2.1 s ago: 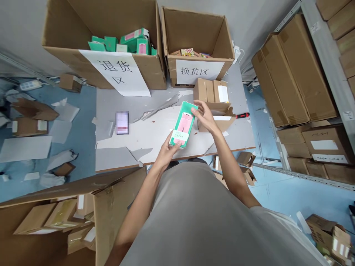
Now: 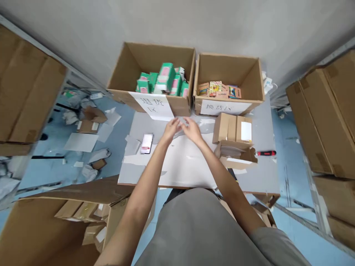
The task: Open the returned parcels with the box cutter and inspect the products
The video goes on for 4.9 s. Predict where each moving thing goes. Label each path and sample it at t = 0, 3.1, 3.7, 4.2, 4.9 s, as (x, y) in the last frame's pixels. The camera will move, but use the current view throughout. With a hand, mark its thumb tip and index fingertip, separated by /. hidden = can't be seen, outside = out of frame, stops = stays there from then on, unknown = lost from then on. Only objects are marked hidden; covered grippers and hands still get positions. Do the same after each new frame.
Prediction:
taped cardboard parcel with white labels: (244, 131) (244, 131) (244, 131) (244, 130) (251, 139)
left hand: (182, 118)/(180, 118) (212, 227)/(208, 217) (189, 188)/(190, 179) (206, 160)/(205, 153) (217, 160)/(214, 153)
right hand: (178, 121)/(180, 119) (239, 239)/(237, 236) (214, 183)/(215, 179) (236, 144)/(244, 140) (247, 151)/(261, 144)

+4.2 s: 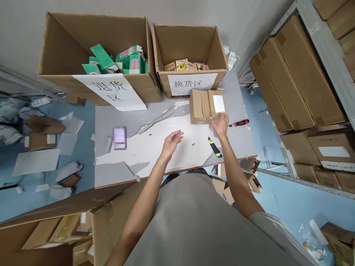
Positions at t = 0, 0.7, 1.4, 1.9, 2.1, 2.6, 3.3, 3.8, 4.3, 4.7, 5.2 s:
taped cardboard parcel with white labels: (217, 104) (225, 112) (173, 149) (172, 150) (172, 149) (172, 146) (174, 150) (174, 152) (176, 154) (176, 151) (176, 150)
left hand: (182, 136)/(182, 131) (194, 135)/(191, 131) (160, 158)/(158, 145) (159, 165)/(154, 153) (160, 164)/(155, 152) (157, 156)/(157, 153) (160, 165)/(162, 159) (155, 154)/(156, 155) (158, 160)/(159, 156) (162, 164)/(163, 157) (161, 155)/(163, 160)
right hand: (211, 118)/(218, 113) (222, 122)/(233, 114) (185, 161)/(182, 142) (183, 161)/(188, 139) (183, 161)/(190, 146) (185, 152)/(186, 147) (187, 158)/(188, 155) (188, 148)/(190, 151) (193, 153)/(194, 151) (188, 158)/(188, 155) (189, 149)/(191, 154)

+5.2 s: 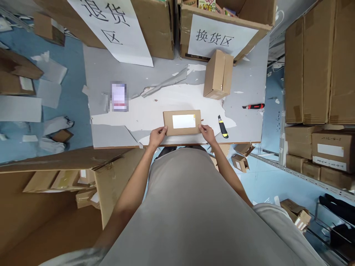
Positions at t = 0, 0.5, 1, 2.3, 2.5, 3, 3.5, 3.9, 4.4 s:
taped cardboard parcel with white labels: (183, 123) (183, 123) (184, 121) (204, 123) (193, 123) (174, 122) (170, 121) (183, 119) (184, 123)
left hand: (167, 125)/(167, 131) (167, 136)/(167, 131) (163, 123)/(164, 122) (212, 140)/(214, 127) (188, 132)/(185, 122) (153, 126)/(149, 124) unknown
right hand: (199, 124)/(198, 130) (199, 134)/(197, 132) (201, 120)/(201, 123) unknown

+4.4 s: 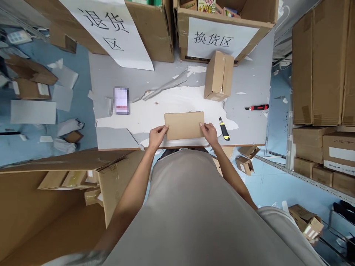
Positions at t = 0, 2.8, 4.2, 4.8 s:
taped cardboard parcel with white labels: (184, 126) (183, 124) (174, 128) (175, 127)
yellow and black box cutter: (224, 129) (208, 122) (169, 130) (163, 128)
left hand: (168, 126)/(169, 128) (163, 119)/(163, 117) (164, 134)/(165, 126) (164, 133)/(164, 125)
right hand: (199, 124)/(199, 128) (205, 120)/(205, 120) (171, 132)/(174, 127) (172, 129)/(171, 127)

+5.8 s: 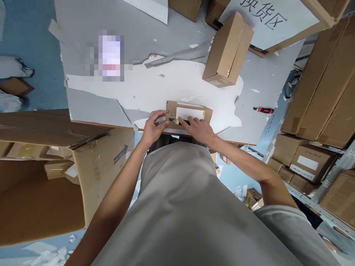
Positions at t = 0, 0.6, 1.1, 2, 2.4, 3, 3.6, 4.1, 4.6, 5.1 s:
taped cardboard parcel with white labels: (189, 116) (189, 115) (189, 115) (187, 113) (188, 113) (189, 116) (184, 115) (203, 112) (220, 124) (224, 126)
yellow and black box cutter: (181, 122) (176, 117) (189, 119) (177, 116) (187, 117) (214, 121) (218, 116) (225, 120) (234, 124) (218, 137)
left hand: (170, 122)/(168, 112) (169, 119)/(168, 109) (169, 119)/(168, 109) (170, 118)/(169, 109) (169, 118)/(169, 109) (171, 117)/(168, 109) (171, 114)/(162, 107) (185, 119)/(179, 110) (209, 114)/(205, 112) (217, 119)/(212, 115)
right hand: (191, 127)/(179, 118) (183, 119)/(179, 117) (197, 122)/(191, 119) (184, 118)/(178, 114) (195, 119)/(190, 118) (225, 124)/(218, 125) (216, 114)/(212, 117) unknown

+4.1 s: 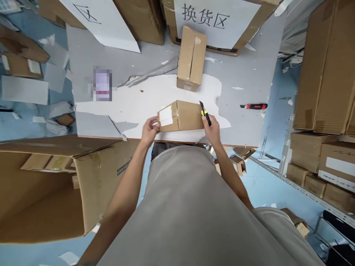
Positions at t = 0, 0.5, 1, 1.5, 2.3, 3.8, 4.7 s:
taped cardboard parcel with white labels: (181, 117) (191, 125) (194, 126) (193, 127) (194, 128) (175, 125) (176, 124)
yellow and black box cutter: (201, 121) (206, 123) (188, 138) (184, 138) (182, 139) (195, 130) (194, 130)
left hand: (161, 125)/(157, 118) (175, 116)/(177, 115) (182, 119)/(181, 118) (182, 120)/(181, 119) (180, 122)/(181, 121) (172, 118)/(163, 114) (172, 118)/(163, 113)

